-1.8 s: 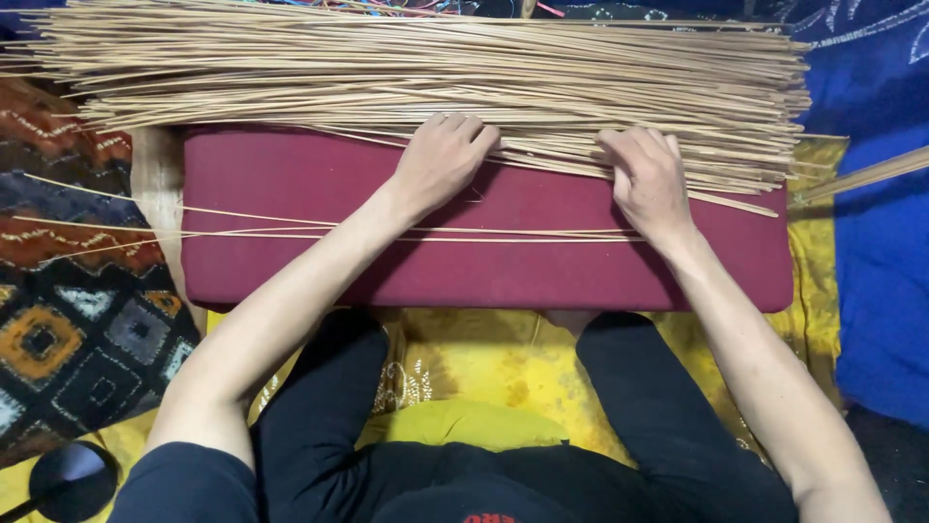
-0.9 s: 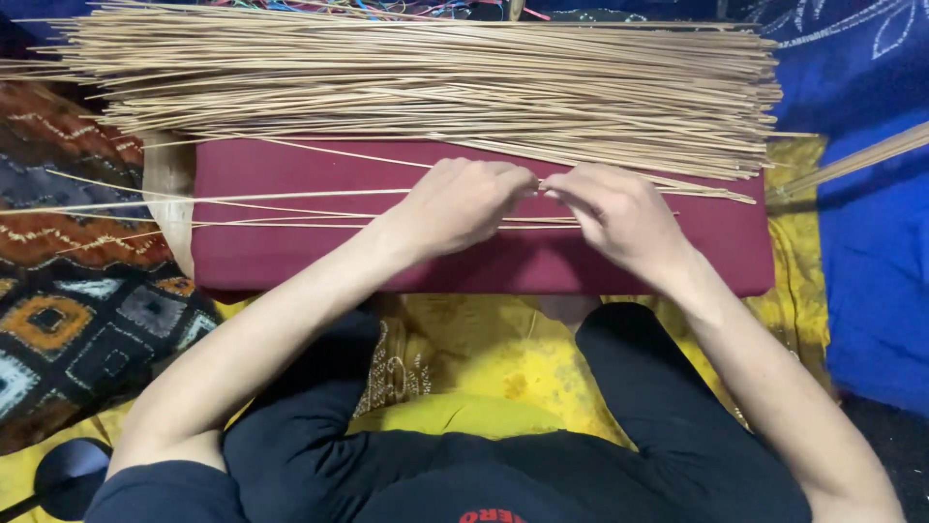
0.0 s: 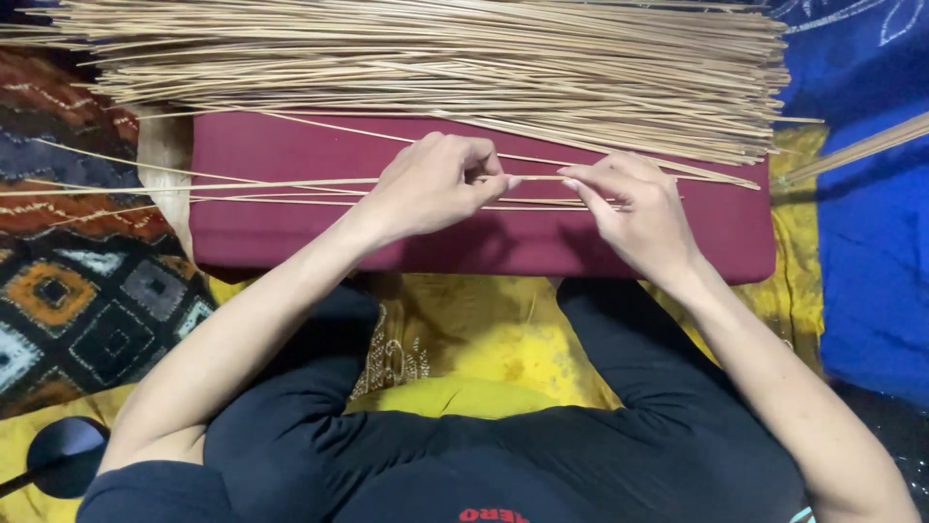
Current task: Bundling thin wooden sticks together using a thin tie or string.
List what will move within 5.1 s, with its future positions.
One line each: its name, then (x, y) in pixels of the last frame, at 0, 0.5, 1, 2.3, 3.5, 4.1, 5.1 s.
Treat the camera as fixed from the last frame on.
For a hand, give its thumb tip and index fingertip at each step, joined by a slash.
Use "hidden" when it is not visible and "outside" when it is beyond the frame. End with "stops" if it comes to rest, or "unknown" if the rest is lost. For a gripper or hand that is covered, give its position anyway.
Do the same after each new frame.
long thin wooden stick: (298, 183) (283, 179) (278, 175) (282, 179) (278, 168) (283, 166) (287, 162)
left hand: (499, 190)/(492, 199) (489, 182)/(473, 190) (486, 174)/(457, 190) (478, 173)/(493, 180) (495, 181)/(498, 192) (500, 181)/(496, 182) (503, 170)/(507, 175)
right hand: (572, 183)/(562, 175) (551, 175)/(541, 169) (539, 168)/(533, 164) (573, 170)/(566, 166) (558, 184)/(542, 178) (549, 180)/(536, 176) (549, 178)/(536, 177)

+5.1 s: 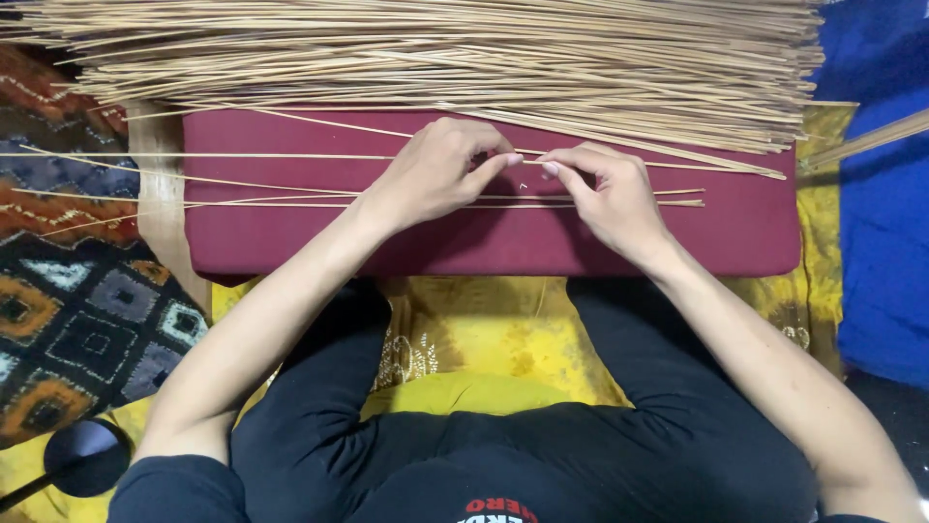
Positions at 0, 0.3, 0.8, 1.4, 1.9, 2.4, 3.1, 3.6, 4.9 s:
long thin wooden stick: (283, 155) (284, 156) (281, 155) (283, 146) (279, 149) (286, 145) (280, 143) (281, 137) (260, 154)
left hand: (506, 161)/(510, 166) (489, 150)/(497, 155) (491, 168)/(496, 178) (496, 163)/(495, 171) (493, 161)/(503, 173) (496, 160)/(506, 164) (508, 161)/(498, 170) (517, 158)/(508, 164) (491, 174)/(503, 180)
right hand: (553, 169)/(540, 168) (555, 165)/(541, 167) (551, 167)/(539, 167) (550, 163)/(536, 163) (555, 162)/(542, 149) (564, 161)/(547, 154) (560, 162)/(545, 160) (554, 162)/(539, 159) (547, 177)/(534, 168)

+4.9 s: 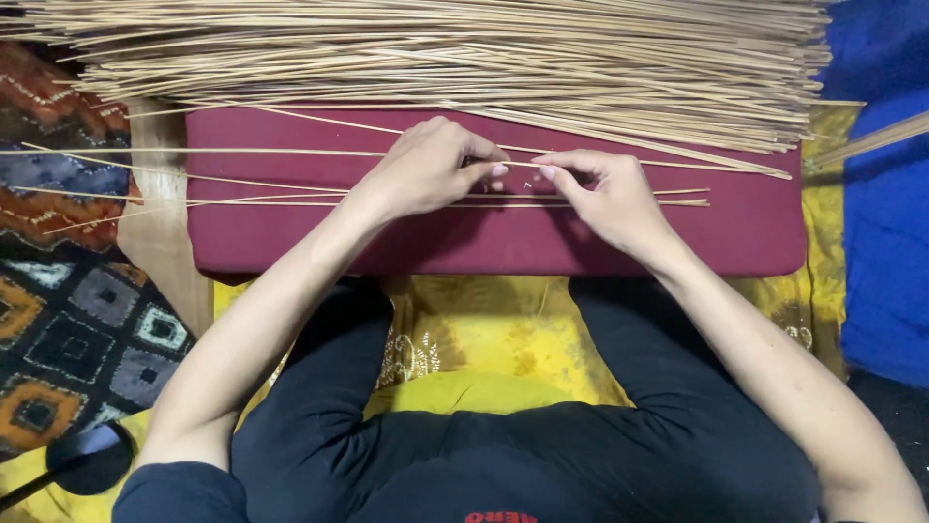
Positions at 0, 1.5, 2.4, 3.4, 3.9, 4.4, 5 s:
long thin wooden stick: (261, 151) (252, 141) (248, 155) (247, 144) (242, 134) (235, 153) (238, 162)
left hand: (493, 172)/(505, 177) (498, 167)/(496, 188) (502, 168)/(512, 179) (494, 164)/(509, 167) (498, 158)/(511, 150) (496, 162)/(513, 168) (505, 173)/(512, 185)
right hand: (549, 175)/(536, 166) (546, 173)/(532, 162) (545, 167)/(530, 161) (543, 160)/(526, 157) (546, 152)/(526, 156) (551, 162)/(534, 169) (547, 170)/(526, 164)

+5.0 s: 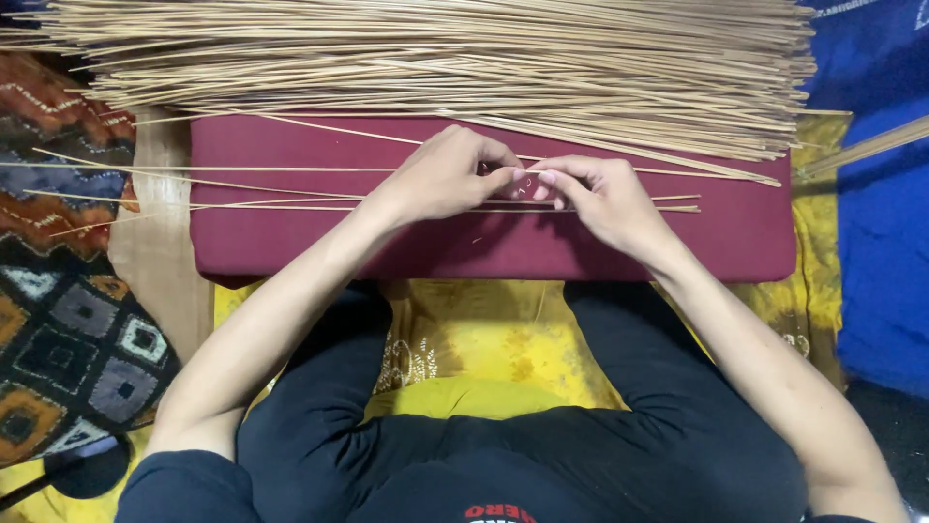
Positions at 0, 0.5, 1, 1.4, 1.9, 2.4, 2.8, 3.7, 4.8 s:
long thin wooden stick: (247, 169) (244, 165) (239, 159) (236, 153) (242, 154) stops
left hand: (507, 179)/(514, 191) (506, 179)/(512, 185) (504, 180)/(499, 179) (499, 177)/(504, 180) (503, 177)/(507, 182) (497, 176)/(501, 178) (503, 176)/(507, 179) (505, 175)/(514, 176) (500, 169)/(510, 168)

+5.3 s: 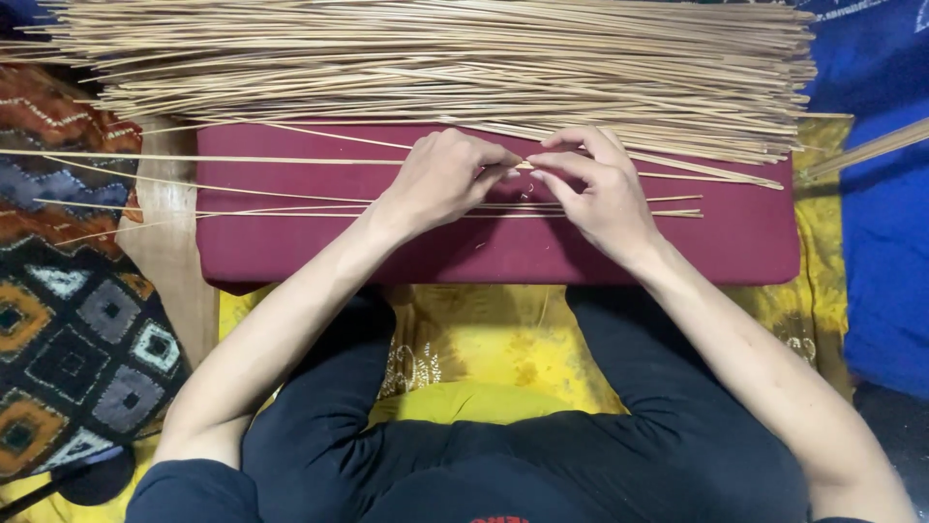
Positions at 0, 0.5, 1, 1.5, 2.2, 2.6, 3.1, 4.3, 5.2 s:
left hand: (504, 174)/(513, 172) (503, 178)/(509, 182) (504, 173)/(511, 177) (507, 176)/(510, 184) (509, 182)/(511, 188) (511, 182)/(516, 178) (501, 169)/(504, 169) (519, 185)/(518, 179) (509, 173)/(513, 173)
right hand: (536, 174)/(532, 161) (535, 176)/(538, 170) (533, 176)/(530, 164) (539, 170)/(538, 169) (547, 167)/(544, 174) (563, 140)/(552, 149) (543, 179)/(538, 168) (551, 174)/(535, 169) (576, 171)/(567, 158)

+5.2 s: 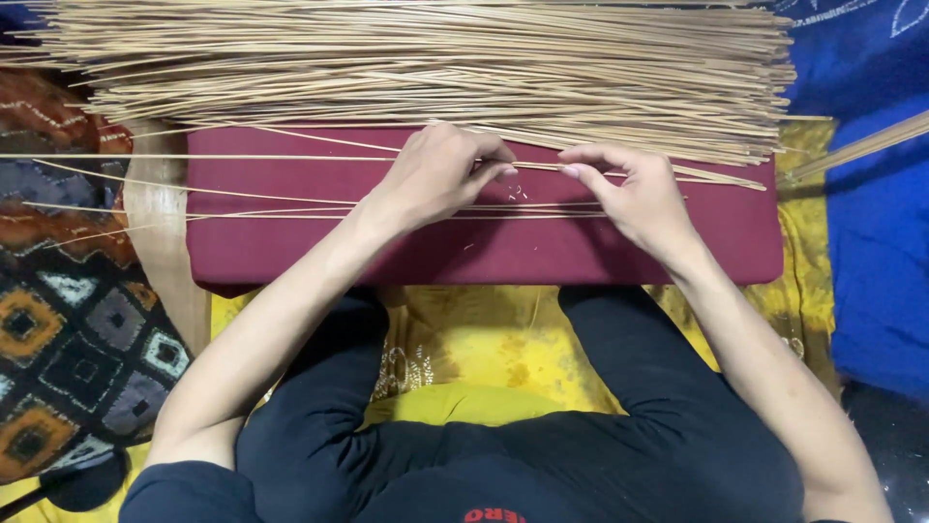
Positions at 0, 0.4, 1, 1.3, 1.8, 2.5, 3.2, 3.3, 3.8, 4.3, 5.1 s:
long thin wooden stick: (247, 157) (247, 161) (250, 158) (253, 157) (292, 166) (383, 182) (435, 189) (437, 177) (476, 190) (476, 192) (622, 203)
left hand: (502, 171)/(507, 171) (499, 167)/(508, 170) (503, 171)/(508, 176) (492, 169)/(498, 169) (475, 177)/(478, 184) (491, 189)/(496, 196) (487, 195)/(482, 206) (473, 182)/(472, 192) (490, 196)/(488, 199) (477, 197)/(475, 202) (465, 190)/(465, 202)
right hand: (569, 169)/(560, 156) (585, 169)/(560, 154) (568, 169)/(550, 172) (581, 175)/(560, 178) (559, 176)/(545, 172) (538, 190)/(523, 187) (531, 195)/(524, 199) (550, 181)/(538, 181) (534, 198)/(525, 198) stops

